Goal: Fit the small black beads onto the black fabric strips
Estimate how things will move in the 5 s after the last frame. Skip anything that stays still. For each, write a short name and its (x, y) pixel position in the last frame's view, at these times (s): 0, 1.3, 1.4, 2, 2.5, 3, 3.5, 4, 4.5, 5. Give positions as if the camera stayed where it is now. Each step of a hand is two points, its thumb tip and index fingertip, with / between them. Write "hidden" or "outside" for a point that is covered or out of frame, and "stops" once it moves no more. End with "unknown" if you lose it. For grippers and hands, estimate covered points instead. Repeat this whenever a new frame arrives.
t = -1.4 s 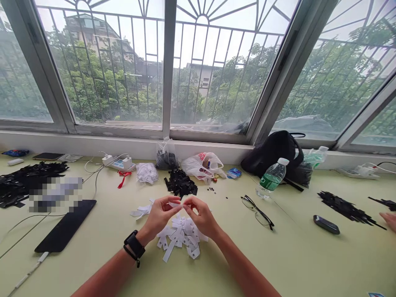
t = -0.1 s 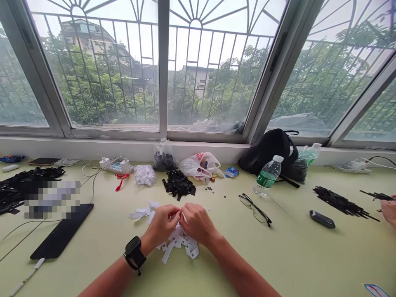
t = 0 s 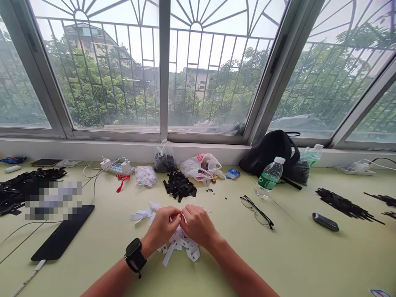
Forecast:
white fabric strip: (181, 213) (182, 210) (182, 205) (179, 205) (156, 204) hidden hidden hidden hidden hidden
white fabric strip: hidden hidden hidden hidden hidden hidden hidden (171, 193) (182, 204) (183, 202)
white fabric strip: hidden hidden hidden hidden hidden hidden hidden (169, 191) (177, 198) (170, 197)
left hand: (181, 216)/(184, 223) (183, 213)/(181, 221) (181, 208)/(179, 216) (181, 207)/(181, 218) (160, 203)/(161, 199) (146, 187)/(148, 184) (150, 185)/(150, 189) (172, 191)/(170, 196) (181, 202)/(179, 205) (178, 200)/(176, 205)
right hand: (183, 215)/(185, 221) (184, 213)/(186, 220) (188, 207)/(187, 215) (183, 208)/(182, 212) (204, 208)/(204, 211) (203, 206)/(202, 209) (196, 202)/(201, 211) (190, 201)/(190, 205) (187, 207)/(186, 206) (191, 205)/(190, 199)

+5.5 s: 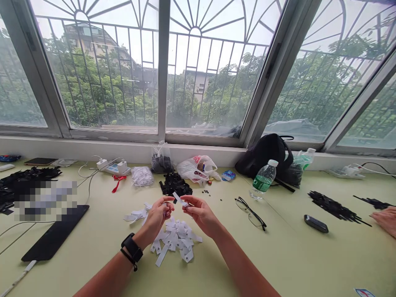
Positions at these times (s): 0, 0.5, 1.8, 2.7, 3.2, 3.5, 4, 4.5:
white fabric strip: (180, 200) (181, 210) hidden (178, 203) (177, 203) hidden hidden hidden
white fabric strip: (168, 205) (168, 215) hidden hidden hidden hidden hidden (163, 205)
left hand: (172, 208)/(174, 201) (171, 198)/(180, 217) (176, 219)/(172, 227) (177, 204)/(176, 215) (175, 205)/(174, 216) (157, 203)/(157, 205) (161, 200)/(167, 192) (171, 202)/(171, 195)
right hand: (187, 210)/(183, 199) (186, 206)/(185, 205) (175, 220)/(178, 221) (183, 206)/(181, 211) (185, 206)/(184, 210) (198, 208)/(199, 211) stops

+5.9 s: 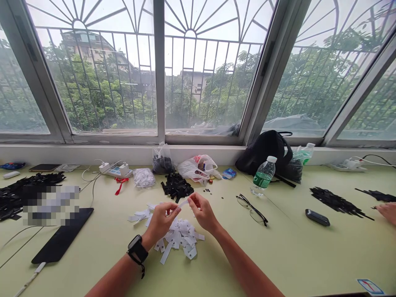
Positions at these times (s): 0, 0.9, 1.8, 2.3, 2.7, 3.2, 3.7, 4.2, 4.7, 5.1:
white fabric strip: (183, 203) (180, 205) (174, 216) (173, 216) (179, 207) (179, 210) (178, 211) hidden hidden hidden
left hand: (181, 208)/(181, 212) (180, 210)/(183, 215) (178, 216)/(179, 223) (178, 215)/(180, 221) (179, 210)/(182, 216) (179, 213)/(180, 219) (178, 214)/(179, 218) (177, 217)/(175, 224) (179, 220)/(176, 227) (179, 220)/(177, 226)
right hand: (188, 199)/(189, 205) (183, 213)/(182, 217) (182, 216)/(182, 220) (181, 216)/(182, 220) (183, 213)/(184, 217) (181, 213)/(183, 218) (182, 214)/(183, 218) (180, 217)/(182, 222) stops

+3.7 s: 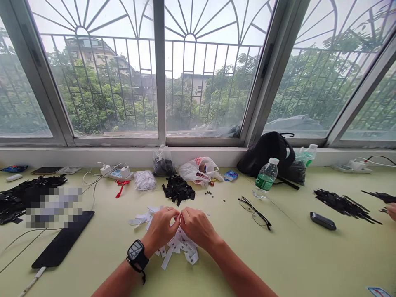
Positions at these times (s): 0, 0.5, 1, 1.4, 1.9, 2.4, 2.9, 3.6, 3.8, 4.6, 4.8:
left hand: (179, 217)/(180, 222) (178, 220)/(176, 228) (180, 224)/(177, 230) (180, 224)/(179, 230) (182, 223)/(180, 231) (182, 223)/(182, 229) (180, 226)/(175, 230) (183, 225)/(175, 231) (183, 225)/(176, 231) (183, 223)/(182, 235) (182, 214)/(183, 227)
right hand: (183, 217)/(184, 222) (181, 221)/(183, 225) (181, 222)/(184, 225) (182, 222)/(185, 226) (182, 222)/(186, 227) (185, 223)/(186, 227) (183, 224)/(185, 227) (182, 225)/(185, 228) (183, 224)/(185, 228) (183, 221)/(186, 227) (189, 208)/(190, 217)

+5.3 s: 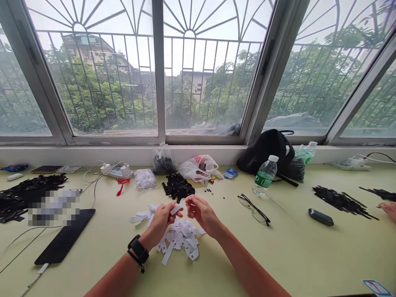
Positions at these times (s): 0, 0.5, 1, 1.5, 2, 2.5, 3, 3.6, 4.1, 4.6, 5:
white fabric strip: (176, 210) (175, 202) (178, 205) (161, 204) hidden hidden hidden hidden hidden hidden hidden
small pile of white fabric strips: (143, 216) (143, 216) (143, 216) (143, 216) (143, 216) (147, 211) (132, 215) stops
left hand: (177, 202)/(183, 211) (177, 201)/(180, 209) (180, 203)/(186, 213) (168, 205)/(165, 215) (163, 211)/(171, 206) (151, 213)/(159, 210) (162, 219)/(165, 223) (172, 222)/(179, 219) (176, 220)/(176, 223) (179, 215)/(180, 220) (179, 218)/(181, 223)
right hand: (192, 197)/(189, 205) (191, 199)/(189, 204) (182, 207)/(180, 209) (196, 207)/(195, 210) (200, 206)/(199, 207) (199, 207)/(197, 207) (202, 210)/(201, 216) (199, 220)/(197, 222) (183, 230)/(182, 225) (182, 217)/(182, 219) (183, 218)/(184, 222)

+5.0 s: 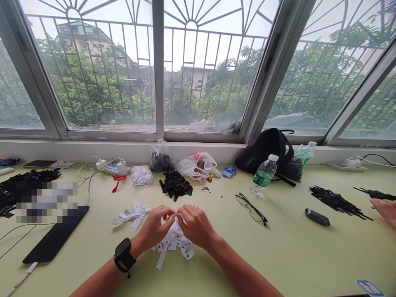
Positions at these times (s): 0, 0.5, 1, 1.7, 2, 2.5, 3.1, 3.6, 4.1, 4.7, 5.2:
white fabric strip: (176, 218) (169, 221) (169, 219) (169, 216) (155, 207) hidden hidden hidden hidden hidden hidden
white fabric strip: hidden hidden hidden hidden hidden hidden (167, 220) (166, 218) (174, 209) (175, 204) (172, 213)
left hand: (176, 216)/(178, 221) (175, 219)/(172, 229) (177, 220)/(177, 229) (176, 211)/(178, 216) (159, 204)/(157, 210) (168, 218)/(173, 217) (169, 221)/(172, 222) (172, 221)/(171, 222) (172, 209)/(172, 213) (173, 212)/(174, 214) (171, 213)/(172, 219)
right hand: (180, 216)/(181, 220) (178, 220)/(178, 224) (178, 221)/(179, 224) (182, 208)/(180, 212) (187, 204)/(186, 210) (198, 202)/(194, 204) (187, 217)/(179, 221) (188, 211)/(186, 214) (174, 213)/(173, 215) (180, 203)/(180, 202) (175, 215)/(175, 218)

